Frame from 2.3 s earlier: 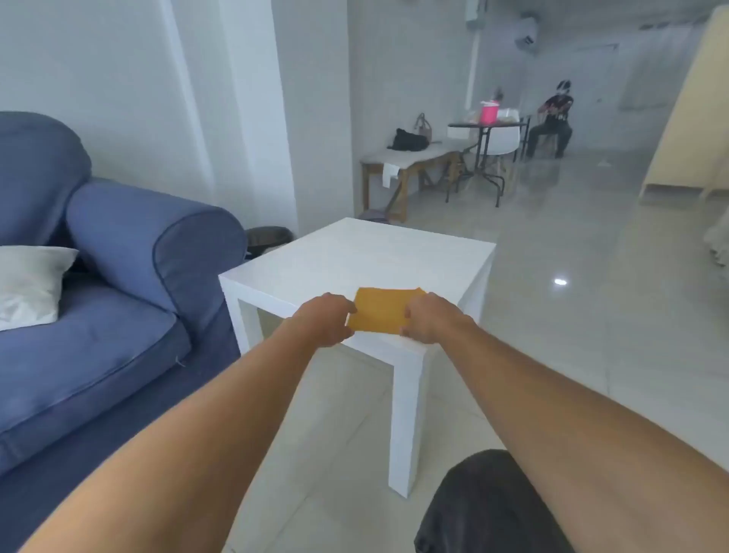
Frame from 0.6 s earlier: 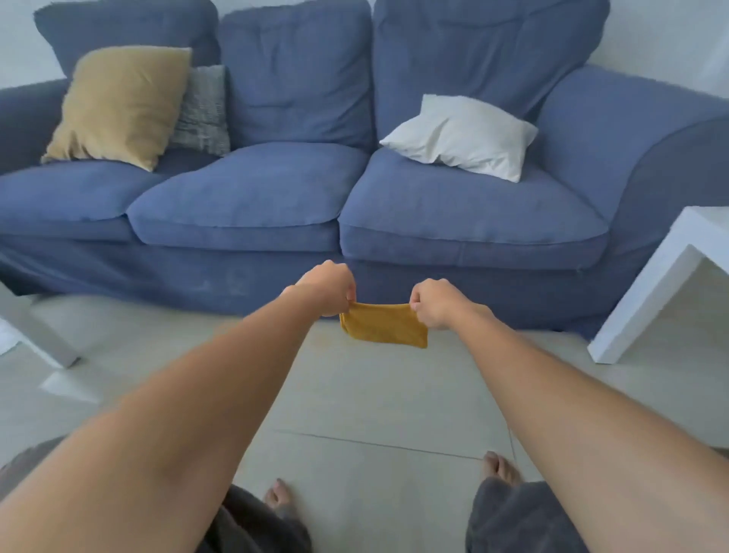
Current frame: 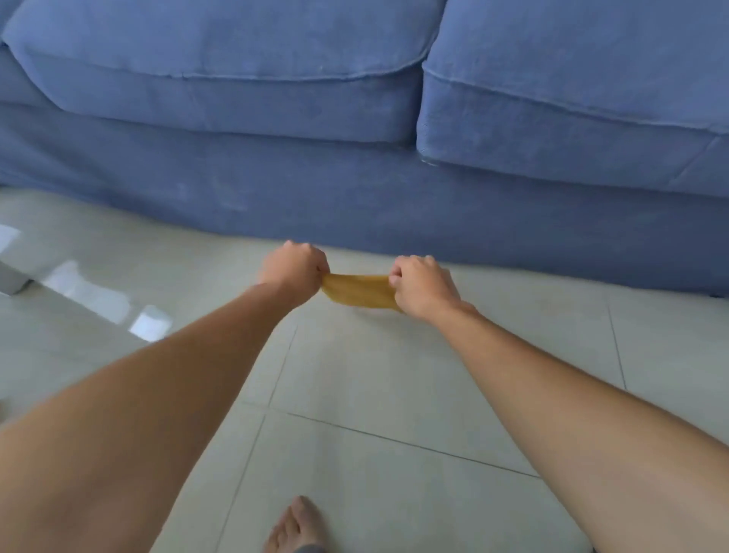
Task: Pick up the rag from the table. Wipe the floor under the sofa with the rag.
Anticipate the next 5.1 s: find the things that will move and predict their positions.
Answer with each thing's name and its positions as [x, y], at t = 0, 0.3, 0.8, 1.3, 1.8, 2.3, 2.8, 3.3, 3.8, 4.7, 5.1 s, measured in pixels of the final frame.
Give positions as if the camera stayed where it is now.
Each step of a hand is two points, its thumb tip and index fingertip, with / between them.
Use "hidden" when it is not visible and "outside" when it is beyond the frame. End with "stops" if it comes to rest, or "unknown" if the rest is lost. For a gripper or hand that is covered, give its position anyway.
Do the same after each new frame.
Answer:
folded yellow rag: [362, 291] [352, 281] [358, 299] [354, 321] [335, 335] [390, 308] [374, 343] [437, 321] [335, 326] [384, 307] [505, 376]
left hand: [310, 272]/[326, 273] [300, 302]/[317, 277] [386, 295]/[385, 269] [388, 321]/[388, 294] [369, 332]/[366, 303] [423, 307]/[421, 282] [408, 342]/[405, 311] [473, 328]/[473, 302] [369, 317]/[359, 293] [419, 301]/[407, 278] [544, 394]/[549, 363]
right hand: [401, 281]/[392, 281] [378, 302]/[380, 287] [407, 359]/[413, 334] [415, 356]/[419, 334] [448, 371]/[459, 343] [450, 368]/[459, 343] [492, 385]/[505, 358] [512, 380]/[522, 357] [504, 394]/[517, 367] [572, 406]/[588, 381] [597, 406]/[606, 383]

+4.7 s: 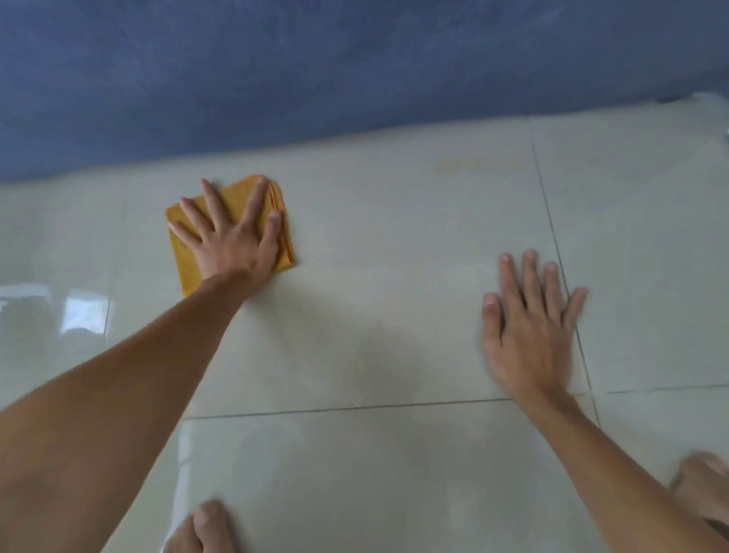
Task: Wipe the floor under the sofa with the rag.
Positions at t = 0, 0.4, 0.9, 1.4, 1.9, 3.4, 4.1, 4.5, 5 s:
folded yellow rag: [230, 235] [409, 284] [335, 184] [396, 309] [508, 221] [613, 168] [601, 150] [631, 288] [373, 330]
left hand: [276, 212]/[257, 183] [459, 294]/[462, 252] [382, 173]/[364, 142] [442, 326]/[456, 282] [565, 234]/[566, 196] [675, 182]/[678, 145] [665, 154]/[653, 115] [692, 328]/[712, 289] [426, 338]/[430, 290]
right hand: [496, 299]/[513, 261] [523, 294]/[534, 258] [546, 295]/[564, 257] [614, 303]/[633, 270] [621, 302]/[641, 268] [701, 293]/[712, 263] outside outside [497, 314]/[508, 282]

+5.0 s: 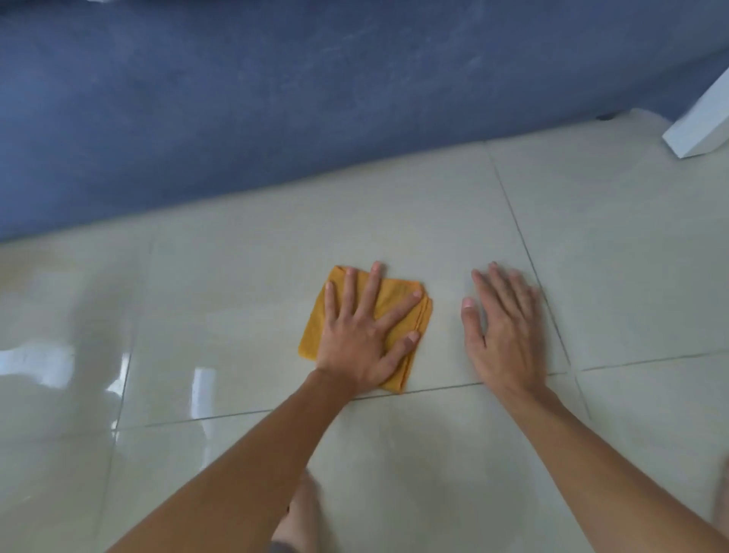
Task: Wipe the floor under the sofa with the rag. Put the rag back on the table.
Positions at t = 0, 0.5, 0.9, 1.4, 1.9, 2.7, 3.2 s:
folded yellow rag: [366, 328] [210, 280] [387, 324] [393, 336] [398, 326] hidden hidden
left hand: [413, 331]/[413, 288] [251, 258]/[233, 230] [437, 322]/[427, 281] [356, 398]/[352, 364] [329, 349]/[344, 335] unknown
right hand: [472, 301]/[482, 276] [430, 316]/[444, 287] [469, 326]/[468, 301] [423, 394]/[436, 364] [450, 361]/[451, 363] unknown

